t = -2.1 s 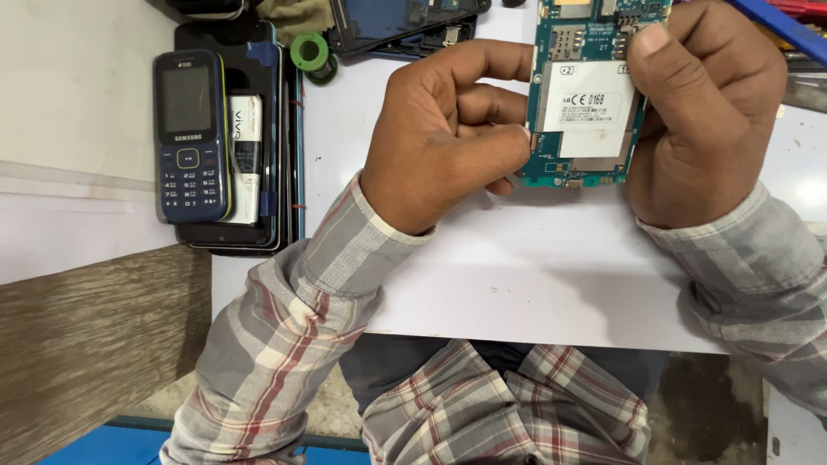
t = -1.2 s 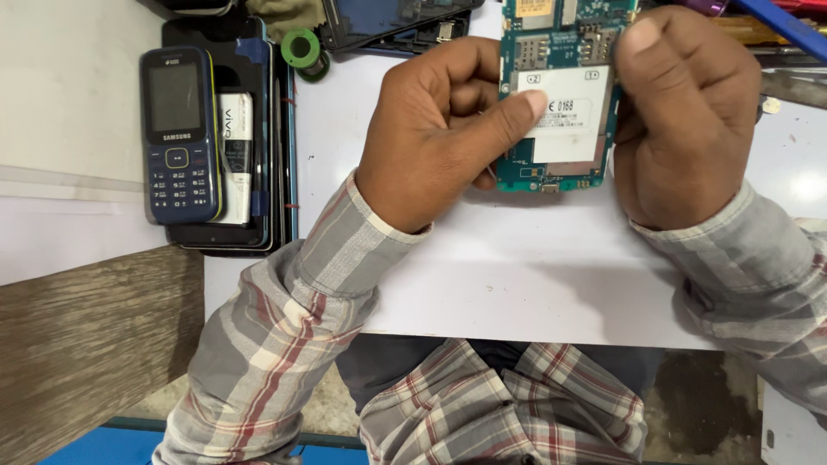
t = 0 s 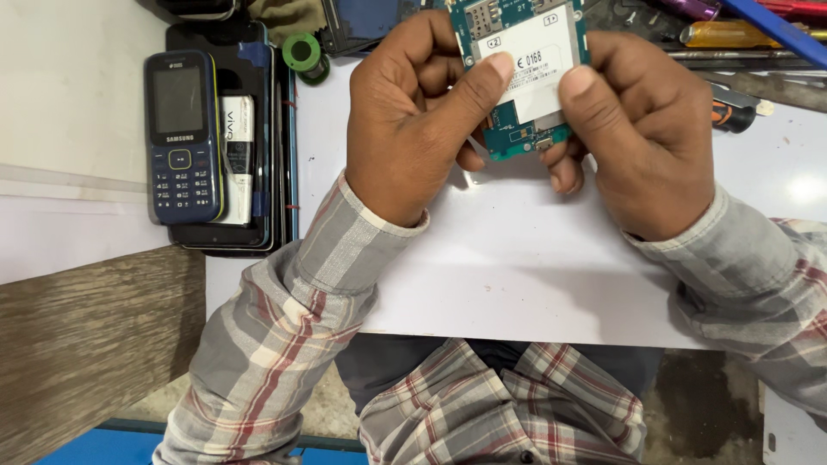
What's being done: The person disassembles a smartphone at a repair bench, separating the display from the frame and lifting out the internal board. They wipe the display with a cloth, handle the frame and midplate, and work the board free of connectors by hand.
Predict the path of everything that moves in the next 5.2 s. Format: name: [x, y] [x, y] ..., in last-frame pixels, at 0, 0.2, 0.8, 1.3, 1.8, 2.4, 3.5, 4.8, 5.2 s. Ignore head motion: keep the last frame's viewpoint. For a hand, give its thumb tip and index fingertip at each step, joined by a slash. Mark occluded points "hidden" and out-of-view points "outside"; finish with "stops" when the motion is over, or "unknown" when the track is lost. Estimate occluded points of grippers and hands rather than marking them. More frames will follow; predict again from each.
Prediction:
green phone circuit board with display: [519, 39] [521, 39] [531, 42] [545, 56] [551, 77] [557, 87] [546, 58] [525, 50] [488, 46]
left hand: [498, 64]/[490, 71] [506, 69]/[496, 66] [513, 73]/[503, 69] [518, 87]/[508, 80] [523, 111]/[511, 99] [529, 125]/[516, 111] [492, 42]/[502, 56] [541, 113]/[535, 41] [449, 61]/[533, 21]
right hand: [580, 78]/[544, 67] [591, 66]/[551, 78] [606, 56]/[568, 98] [640, 83]/[619, 101] [653, 66]/[604, 73] [636, 77]/[616, 89] [623, 33]/[592, 52] [546, 196]/[593, 87] [688, 77]/[615, 91]

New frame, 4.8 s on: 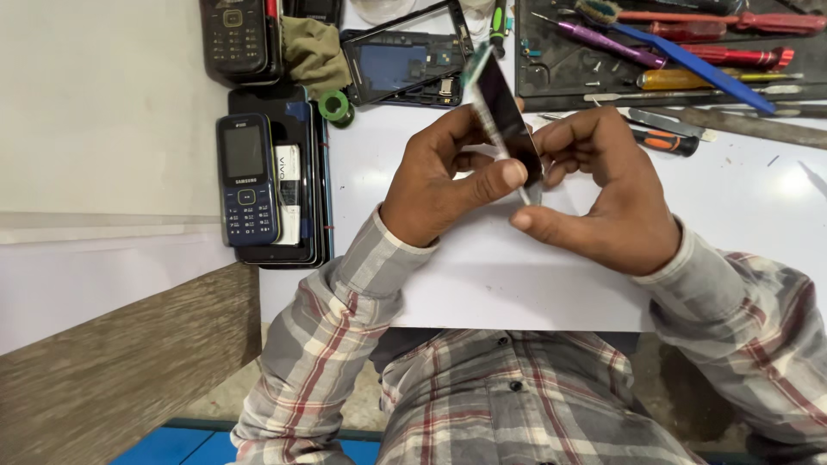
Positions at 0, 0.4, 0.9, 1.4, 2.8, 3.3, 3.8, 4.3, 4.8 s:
green phone circuit board with display: [504, 123] [477, 130] [481, 124] [523, 112] [420, 138] [329, 212] [326, 211] [428, 180] [455, 193]
olive green cleaning cloth: [314, 52] [314, 52] [314, 52] [314, 52] [314, 52] [316, 48] [369, 59] [457, 182] [487, 169]
left hand: [513, 173]/[513, 109] [451, 160]/[507, 108] [490, 141]/[496, 102] [512, 150]/[495, 112] [414, 159]/[434, 126] [282, 229]/[338, 180] [278, 226]/[341, 186] [380, 191]/[431, 178] [410, 198]/[472, 187]
right hand: [523, 223]/[553, 145] [608, 149]/[569, 149] [521, 198]/[561, 143] [561, 162]/[578, 158] [504, 187]/[505, 156] [323, 88]/[296, 56] [331, 47]/[347, 56] [456, 217]/[440, 186] [497, 180]/[508, 152]

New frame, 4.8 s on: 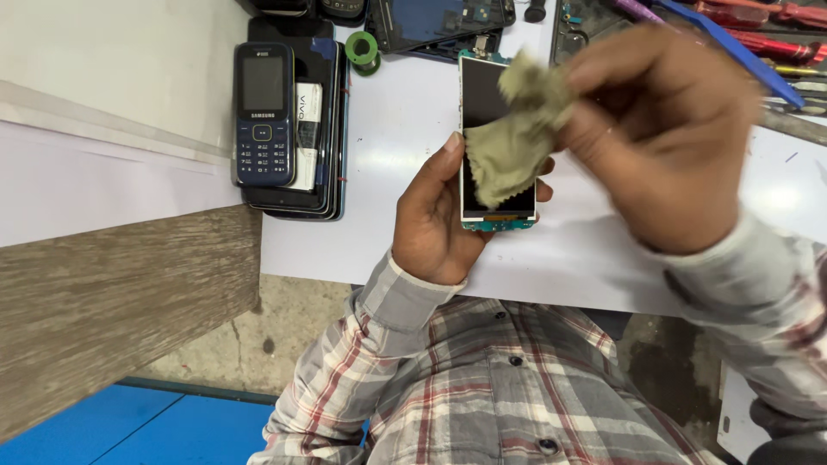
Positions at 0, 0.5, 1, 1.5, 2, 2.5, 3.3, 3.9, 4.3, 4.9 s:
green phone circuit board with display: [499, 139] [499, 148] [510, 162] [516, 160] [511, 151] [520, 151] [511, 167] [518, 168] [520, 149] [512, 161]
olive green cleaning cloth: [517, 132] [505, 150] [510, 111] [516, 98] [492, 187] [469, 210] [537, 96] [513, 106] [471, 177] [525, 127]
left hand: [450, 140]/[516, 135] [452, 149]/[501, 140] [456, 160]/[523, 172] [460, 156]/[524, 182] [447, 154]/[508, 150] [456, 151]/[504, 184] [452, 162]/[530, 171] [462, 162]/[534, 185] [445, 172]/[500, 180] [448, 158]/[521, 165]
right hand: [562, 116]/[579, 86] [522, 185]/[522, 157] [537, 138]/[522, 114] [530, 135]/[531, 115] [506, 208]/[494, 191] [494, 233]/[475, 217] [555, 128]/[555, 111] [532, 148]/[523, 128] [500, 206]/[487, 186] [543, 162]/[549, 140]

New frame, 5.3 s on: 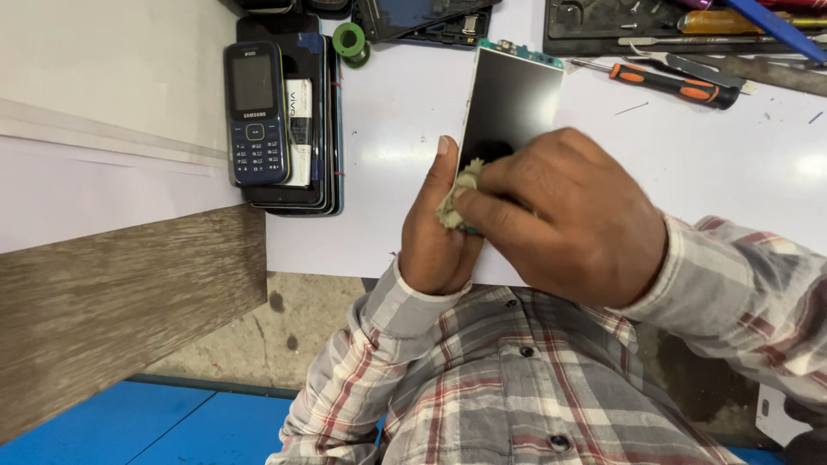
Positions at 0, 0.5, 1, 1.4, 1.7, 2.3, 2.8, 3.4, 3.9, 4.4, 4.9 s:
green phone circuit board with display: [508, 136] [508, 146] [491, 134] [497, 135] [520, 124] [511, 140] [522, 155] [505, 152] [509, 147] [520, 173] [510, 165]
olive green cleaning cloth: [459, 196] [519, 59] [509, 147] [482, 194] [474, 155] [474, 193] [550, 27] [511, 126] [462, 211] [552, 47] [503, 157]
left hand: [438, 153]/[498, 158] [443, 151]/[529, 157] [428, 146]/[492, 142] [433, 155]/[492, 160] [453, 155]/[518, 165] [444, 145]/[508, 154] [458, 157]/[542, 152] [440, 158]/[511, 155] [441, 154]/[495, 179] [455, 177]/[534, 168] [445, 172]/[508, 166]
right hand: [479, 214]/[462, 197] [547, 85]/[543, 71] [535, 176]/[512, 152] [511, 212]/[487, 196] [500, 176]/[494, 163] [522, 206]/[495, 189] [567, 52]/[565, 34] [526, 155]/[527, 133] [507, 224]/[475, 214] [579, 62]/[573, 51] [526, 191]/[518, 173]

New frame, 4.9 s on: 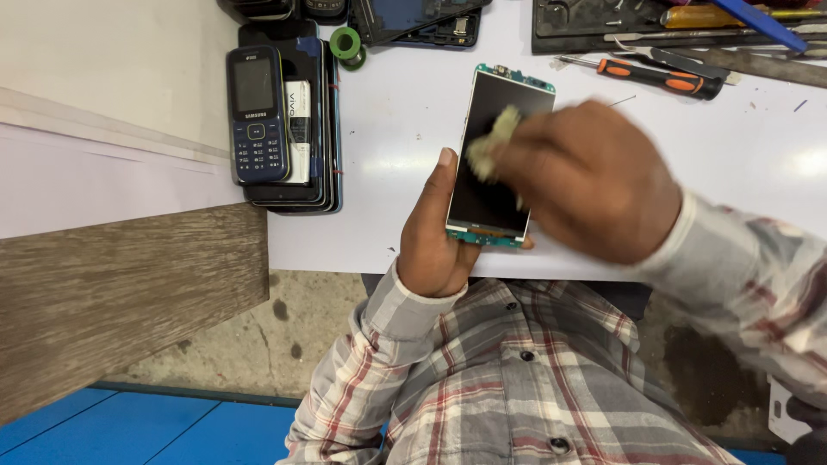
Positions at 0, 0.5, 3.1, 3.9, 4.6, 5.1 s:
green phone circuit board with display: [500, 155] [390, 158] [579, 38] [604, 4] [601, 1] [580, 13]
olive green cleaning cloth: [491, 145] [510, 87] [347, 124] stops
black phone front frame with clear glass: [419, 8] hidden hidden [443, 86] [464, 86] [442, 91]
left hand: [438, 163]/[498, 156] [327, 168]/[409, 141] unknown
right hand: [513, 175]/[503, 155] [517, 70]/[516, 58] [606, 97]/[566, 73] [683, 29]/[573, 52] [679, 30]/[575, 45] [623, 77]/[565, 62]

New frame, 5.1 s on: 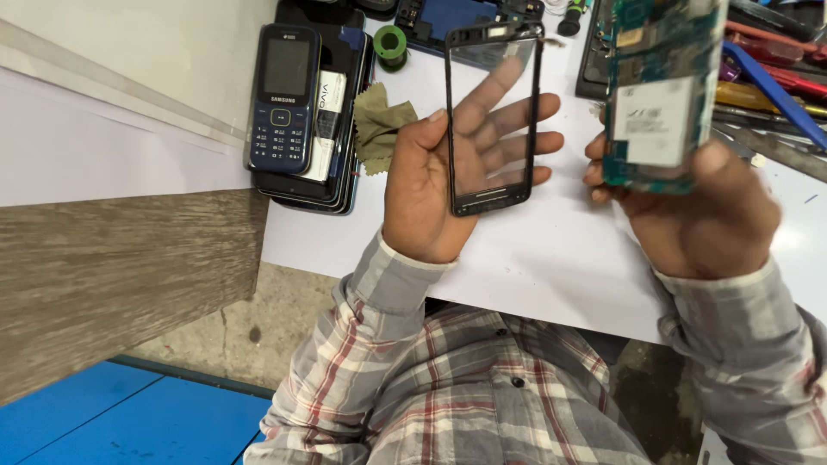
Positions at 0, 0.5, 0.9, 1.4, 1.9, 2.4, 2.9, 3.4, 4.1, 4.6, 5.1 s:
green phone circuit board with display: [662, 78] [545, 139] [534, 151] [614, 105] [585, 122] [575, 119] [582, 122] [584, 122] [585, 123] [582, 124] [554, 138]
black phone front frame with clear glass: [492, 119] [471, 128] [462, 130] [467, 145] [467, 150] [471, 153] [474, 154] [474, 153] [474, 153] [465, 148] [455, 156]
left hand: [432, 108]/[510, 71] [403, 102]/[496, 80] [381, 99]/[500, 82] [377, 100]/[508, 100] [379, 99]/[510, 106] [388, 103]/[516, 108] [393, 103]/[518, 114] [392, 102]/[516, 115] [389, 104]/[516, 111] [385, 107]/[504, 104] [372, 103]/[489, 95]
right hand: [698, 155]/[628, 120] [544, 213]/[604, 138] [538, 223]/[591, 150] [685, 165]/[594, 126] [651, 138]/[583, 124] [551, 185]/[605, 110] [561, 191]/[624, 106] [567, 187]/[646, 93] [573, 188]/[650, 101] [572, 191]/[640, 117] [553, 205]/[598, 123]

